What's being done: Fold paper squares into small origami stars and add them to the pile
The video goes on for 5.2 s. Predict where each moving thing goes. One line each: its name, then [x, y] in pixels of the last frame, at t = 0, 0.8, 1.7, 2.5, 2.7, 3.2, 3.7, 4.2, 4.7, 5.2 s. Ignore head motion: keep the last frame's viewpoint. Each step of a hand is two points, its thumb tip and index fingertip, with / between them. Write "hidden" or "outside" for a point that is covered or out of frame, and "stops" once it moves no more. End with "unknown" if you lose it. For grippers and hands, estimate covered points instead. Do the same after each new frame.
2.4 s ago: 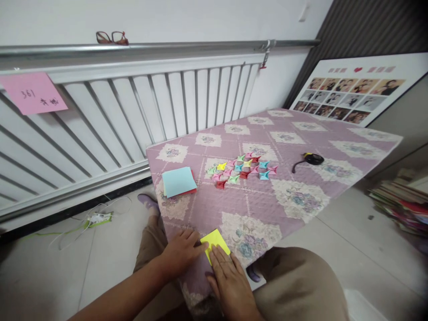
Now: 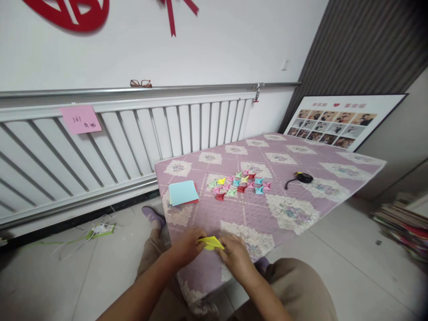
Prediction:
yellow origami paper: [211, 243] [208, 259] [206, 259] [207, 260] [208, 261] [207, 261] [207, 260] [209, 261] [207, 260] [206, 259]
left hand: [202, 243]/[205, 242] [202, 273]/[204, 264] [196, 257]/[196, 261] [197, 254]/[194, 258] [197, 253]/[194, 257] [198, 252]/[194, 256] [196, 253]/[195, 252] [203, 260]/[210, 255] [201, 261]/[208, 256] [192, 263]/[197, 256]
right hand: [220, 245]/[218, 248] [216, 272]/[209, 260] [215, 257]/[216, 259] [216, 254]/[221, 259] [216, 253]/[221, 259] [216, 253]/[221, 258] [216, 252]/[220, 257] [220, 251]/[219, 253] [211, 265]/[206, 255] [216, 266]/[212, 257]

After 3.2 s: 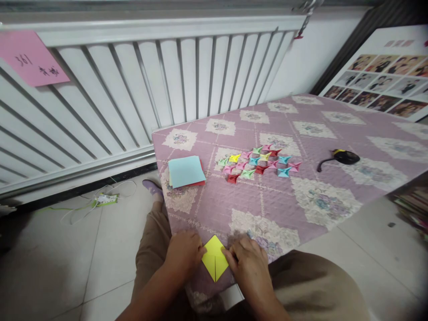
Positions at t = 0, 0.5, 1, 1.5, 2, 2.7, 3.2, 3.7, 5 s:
left hand: [204, 247]/[199, 250] [201, 247]/[199, 245] [210, 260]/[219, 253] [208, 261]/[216, 254] [196, 261]/[203, 252] [202, 262]/[203, 257] [214, 284]/[216, 265] [217, 272]/[216, 262] [212, 250]/[211, 256]
right hand: [226, 248]/[231, 256] [226, 249]/[231, 255] [232, 249]/[230, 251] [220, 265]/[213, 253] [226, 268]/[221, 256] [227, 271]/[223, 259] [227, 272]/[224, 260] [226, 264]/[224, 259] [226, 250]/[230, 258]

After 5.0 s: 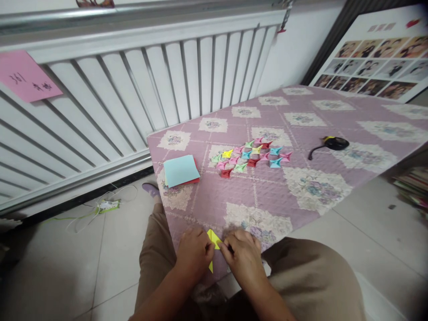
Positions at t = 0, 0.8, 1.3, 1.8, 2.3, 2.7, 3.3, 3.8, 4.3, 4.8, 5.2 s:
left hand: [209, 243]/[208, 248] [210, 243]/[214, 233] [210, 243]/[213, 231] [206, 243]/[212, 232] [199, 254]/[206, 246] [200, 256]/[206, 244] [199, 242]/[205, 246] [202, 240]/[203, 244] stops
right hand: [222, 241]/[226, 248] [222, 241]/[227, 248] [220, 258]/[211, 247] [225, 259]/[215, 248] [215, 246]/[213, 243] [215, 245]/[212, 243] [217, 245]/[212, 246] [220, 243]/[217, 247] [216, 239]/[214, 239] stops

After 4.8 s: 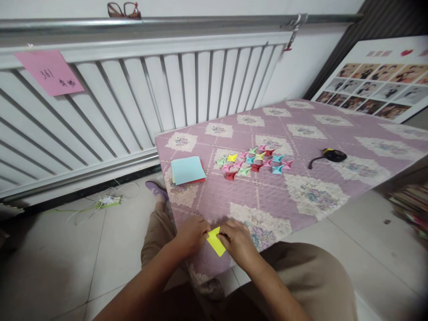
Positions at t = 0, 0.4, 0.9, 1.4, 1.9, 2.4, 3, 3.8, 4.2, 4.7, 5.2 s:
left hand: [206, 233]/[207, 235] [207, 234]/[207, 238] [206, 240]/[206, 241] [206, 242]/[210, 240] [209, 249]/[213, 241] [207, 252]/[212, 239] [210, 254]/[215, 240] [212, 254]/[219, 242] [209, 263]/[220, 247] [203, 256]/[210, 240] [198, 256]/[206, 238]
right hand: [219, 235]/[218, 236] [218, 236]/[218, 238] [217, 240]/[220, 244] [219, 242]/[216, 241] [222, 248]/[214, 240] [214, 258]/[213, 239] [222, 256]/[223, 239] [208, 224]/[209, 208] [205, 223]/[205, 208] [208, 221]/[206, 208] [213, 220]/[212, 207]

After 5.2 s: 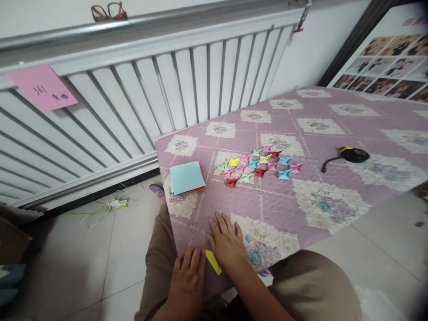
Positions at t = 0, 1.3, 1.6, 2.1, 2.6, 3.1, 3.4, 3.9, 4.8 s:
yellow origami paper: [213, 261] [214, 263] [213, 259] [210, 276] [210, 283] [211, 284] [210, 283] [212, 284] [215, 297]
left hand: [196, 273]/[205, 252] [198, 272]/[199, 242] [211, 269]/[215, 266] [206, 273]/[205, 275] [205, 278]/[208, 280] [202, 279]/[205, 279] [202, 277]/[203, 274] [209, 289]/[214, 257] [214, 308]/[217, 309]
right hand: [211, 234]/[210, 218] [223, 264]/[222, 266] [216, 263]/[222, 269] [211, 265]/[220, 271] [211, 274]/[214, 276] [211, 271]/[215, 277] [215, 284]/[206, 291] [213, 295]/[209, 304] [217, 304]/[220, 312]

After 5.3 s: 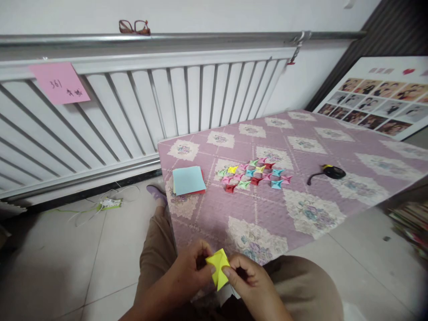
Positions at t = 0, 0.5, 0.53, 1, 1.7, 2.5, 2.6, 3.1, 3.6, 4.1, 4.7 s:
yellow origami paper: [219, 267] [221, 260] [220, 260] [221, 261] [222, 259] [223, 260] [223, 260] [223, 260] [221, 257] [222, 257] [222, 260]
left hand: [213, 269]/[212, 259] [227, 271]/[229, 272] [227, 271]/[229, 272] [225, 273]/[226, 276] [223, 273]/[220, 283] [219, 274]/[217, 282] [219, 273]/[216, 282] [222, 274]/[218, 281] [219, 267]/[214, 278] [219, 267]/[214, 278] [219, 264]/[217, 254]
right hand: [223, 265]/[233, 279] [225, 262]/[231, 276] [225, 262]/[231, 276] [226, 256]/[228, 267] [228, 251]/[228, 260] [228, 247]/[227, 249] [229, 246]/[227, 255] [229, 244]/[229, 257] [228, 246]/[226, 244] [229, 243]/[230, 254] [226, 245]/[230, 253]

